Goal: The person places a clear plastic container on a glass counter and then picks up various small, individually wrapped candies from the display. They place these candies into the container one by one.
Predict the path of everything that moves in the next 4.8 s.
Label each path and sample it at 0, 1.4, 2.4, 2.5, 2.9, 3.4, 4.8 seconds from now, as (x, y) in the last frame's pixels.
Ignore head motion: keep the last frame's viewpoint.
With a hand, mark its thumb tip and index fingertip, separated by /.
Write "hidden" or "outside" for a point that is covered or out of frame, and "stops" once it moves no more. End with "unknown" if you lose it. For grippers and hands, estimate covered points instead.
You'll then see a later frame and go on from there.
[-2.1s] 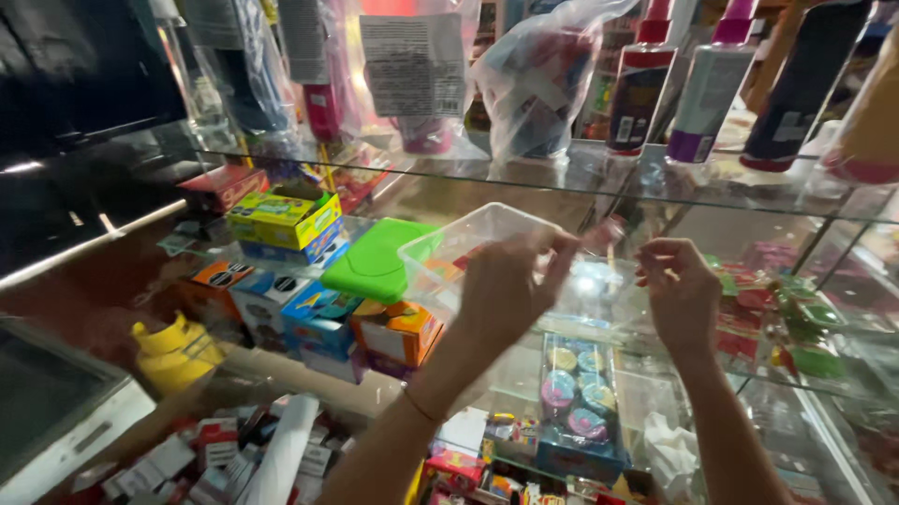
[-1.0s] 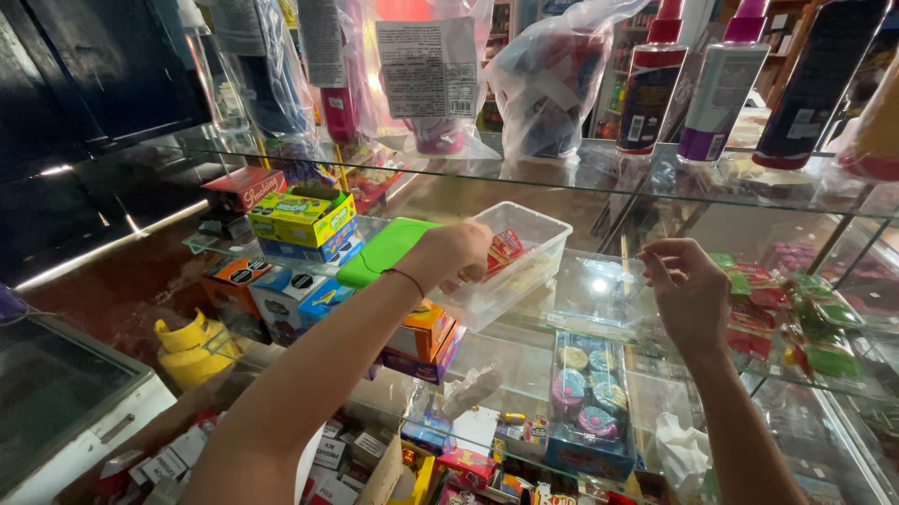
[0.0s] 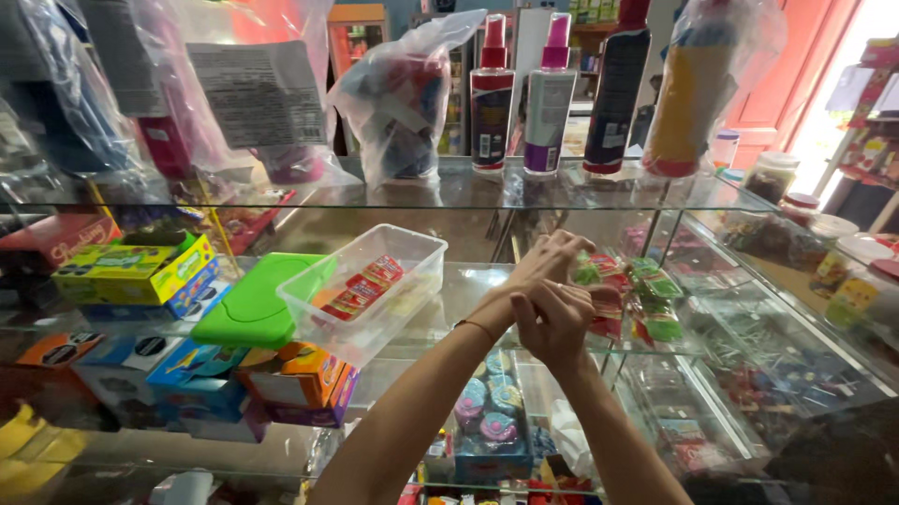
green candy packet: (584, 271) (498, 240) (490, 237) (498, 237) (499, 247) (513, 264) hidden
left hand: (588, 288)/(593, 250) (500, 264)/(505, 256) (508, 269)/(503, 252) (501, 264)/(506, 249) (492, 263)/(504, 251) (494, 279)/(493, 272) (370, 293)/(381, 294)
right hand: (511, 292)/(530, 316) (521, 258)/(513, 266) (507, 264)/(506, 259) (506, 264)/(509, 257) (506, 266)/(515, 257) (542, 257)/(535, 247) (519, 256)/(519, 253)

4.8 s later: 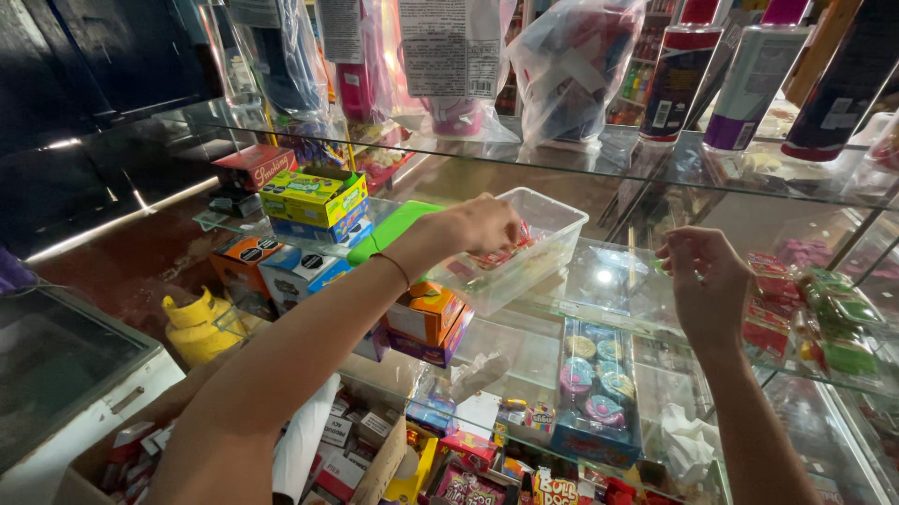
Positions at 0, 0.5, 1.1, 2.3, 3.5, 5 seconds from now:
green candy packet: hidden hidden (705, 257) (661, 251) (650, 232) (666, 218)
left hand: (502, 249)/(511, 252) (587, 228)/(604, 221) (671, 288)/(657, 268) (643, 259)/(636, 268) (632, 227)/(632, 218) (653, 238)/(663, 234)
right hand: (673, 237)/(673, 234) (677, 252)/(672, 273) (664, 289)/(669, 301) (702, 242)/(674, 272) (655, 251)/(673, 239) (671, 237)/(684, 237)

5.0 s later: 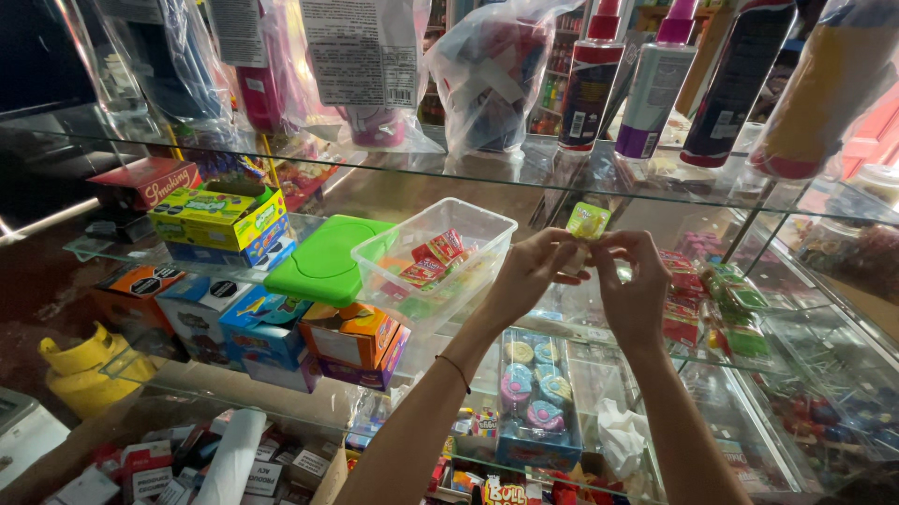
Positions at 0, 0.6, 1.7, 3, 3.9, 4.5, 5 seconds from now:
green candy packet: (586, 226) (604, 249) hidden (440, 256) stops
green candy packet: hidden hidden hidden (605, 237) (566, 245) (572, 242) (565, 247)
left hand: (575, 245)/(585, 240) (583, 265)/(586, 245) (471, 236)/(454, 237) (596, 255)/(594, 243) (568, 269)/(556, 249) (568, 268)/(568, 250) (561, 269)/(551, 240)
right hand: (592, 243)/(603, 243) (615, 256)/(618, 237) (610, 250)/(600, 248) (537, 302)/(556, 310) (587, 247)/(579, 263) (560, 258)/(576, 258) (577, 251)/(571, 252)

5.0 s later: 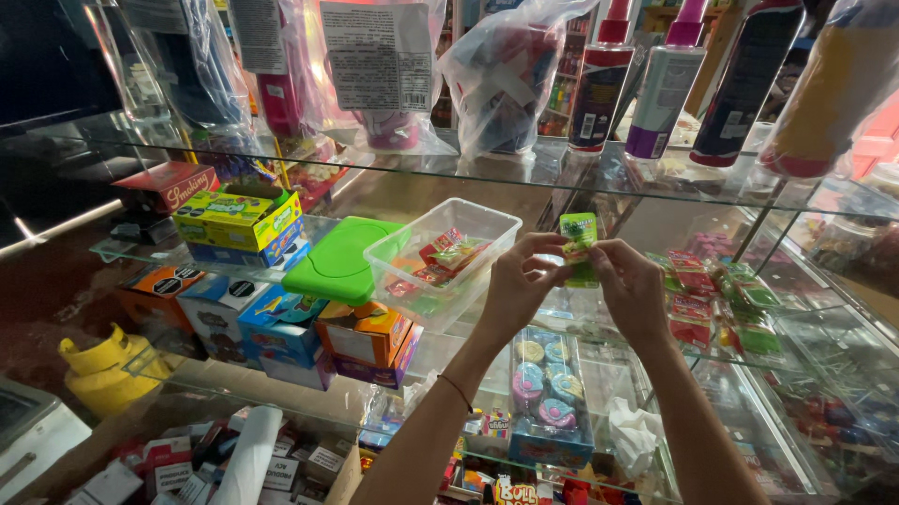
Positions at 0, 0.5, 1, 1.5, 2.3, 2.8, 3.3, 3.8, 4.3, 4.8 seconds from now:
green candy packet: (579, 244) (572, 253) (459, 218) (454, 256) stops
red candy packet: (690, 320) (690, 320) (690, 320) (690, 320) (690, 320) (690, 320) (694, 299) (613, 224) (571, 242) (569, 240)
left hand: (575, 266)/(565, 238) (571, 259)/(551, 228) (453, 216)/(457, 196) (428, 257)/(431, 255) (410, 246)/(415, 254) (637, 258)/(638, 271) (670, 315)/(666, 310) (608, 237)/(591, 204) (566, 260)/(551, 248) (560, 265)/(549, 250)
right hand: (590, 249)/(584, 250) (597, 255)/(587, 260) (634, 244)/(591, 247) (624, 243)/(589, 250) (618, 244)/(584, 255) (587, 298)/(584, 304) (590, 302)/(597, 302) (564, 287)/(579, 296) (590, 244)/(596, 229) (583, 251)/(581, 230)

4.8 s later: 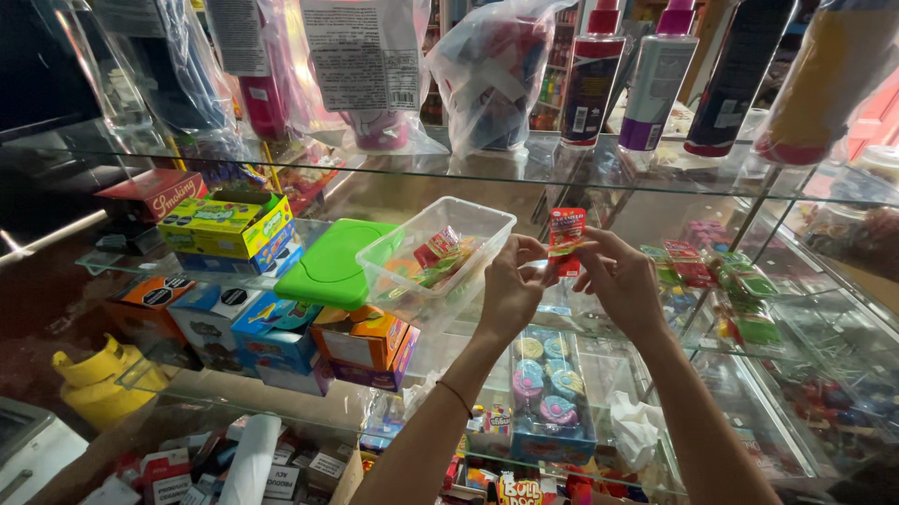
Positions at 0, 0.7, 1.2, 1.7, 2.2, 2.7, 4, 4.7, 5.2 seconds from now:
red candy packet: (565, 238) (561, 235) (571, 244) (568, 256) (596, 260) hidden (444, 247) stops
red candy packet: hidden hidden hidden hidden hidden hidden (705, 302) (581, 244) (573, 252)
left hand: (556, 264)/(544, 250) (557, 247)/(561, 249) (572, 269)/(572, 268) (562, 258)/(579, 270) (574, 284)/(574, 282) (459, 225)/(452, 221) (587, 257)/(591, 266) (568, 246)/(560, 233) (559, 263)/(568, 243)
right hand: (579, 249)/(576, 228) (569, 256)/(575, 235) (585, 245)/(601, 222) (586, 247)/(584, 224) (609, 245)/(602, 223) (588, 245)/(588, 237) (702, 333)/(703, 308) (602, 283)/(601, 242) (577, 276)/(566, 254)

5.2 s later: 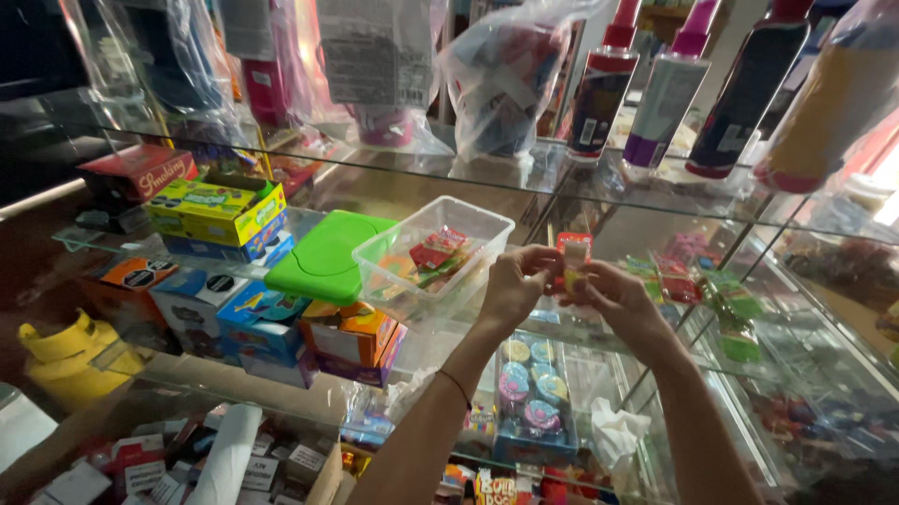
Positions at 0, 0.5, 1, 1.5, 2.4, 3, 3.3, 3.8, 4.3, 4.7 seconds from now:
red candy packet: (572, 262) (574, 261) (574, 257) (566, 256) (579, 262) (430, 244) (427, 255) (418, 262) stops
green candy packet: (740, 346) (740, 346) (740, 346) (740, 346) (740, 346) (740, 346) (740, 346) (740, 346) (730, 347) (706, 346)
left hand: (556, 271)/(566, 253) (554, 269)/(559, 262) (588, 283)/(571, 258) (593, 271)/(575, 265) (567, 264)/(566, 267) (421, 226)/(422, 231) (404, 252)/(405, 241) (533, 252)/(521, 262) (592, 267)/(587, 293) (591, 271)/(585, 295)
right hand: (574, 287)/(564, 263) (574, 279)/(566, 260) (568, 285)/(561, 261) (578, 285)/(577, 254) (613, 261)/(587, 276) (610, 257)/(577, 267) (612, 259)/(579, 267) (603, 269)/(586, 270) (701, 341)/(726, 333) (686, 354)/(696, 339)

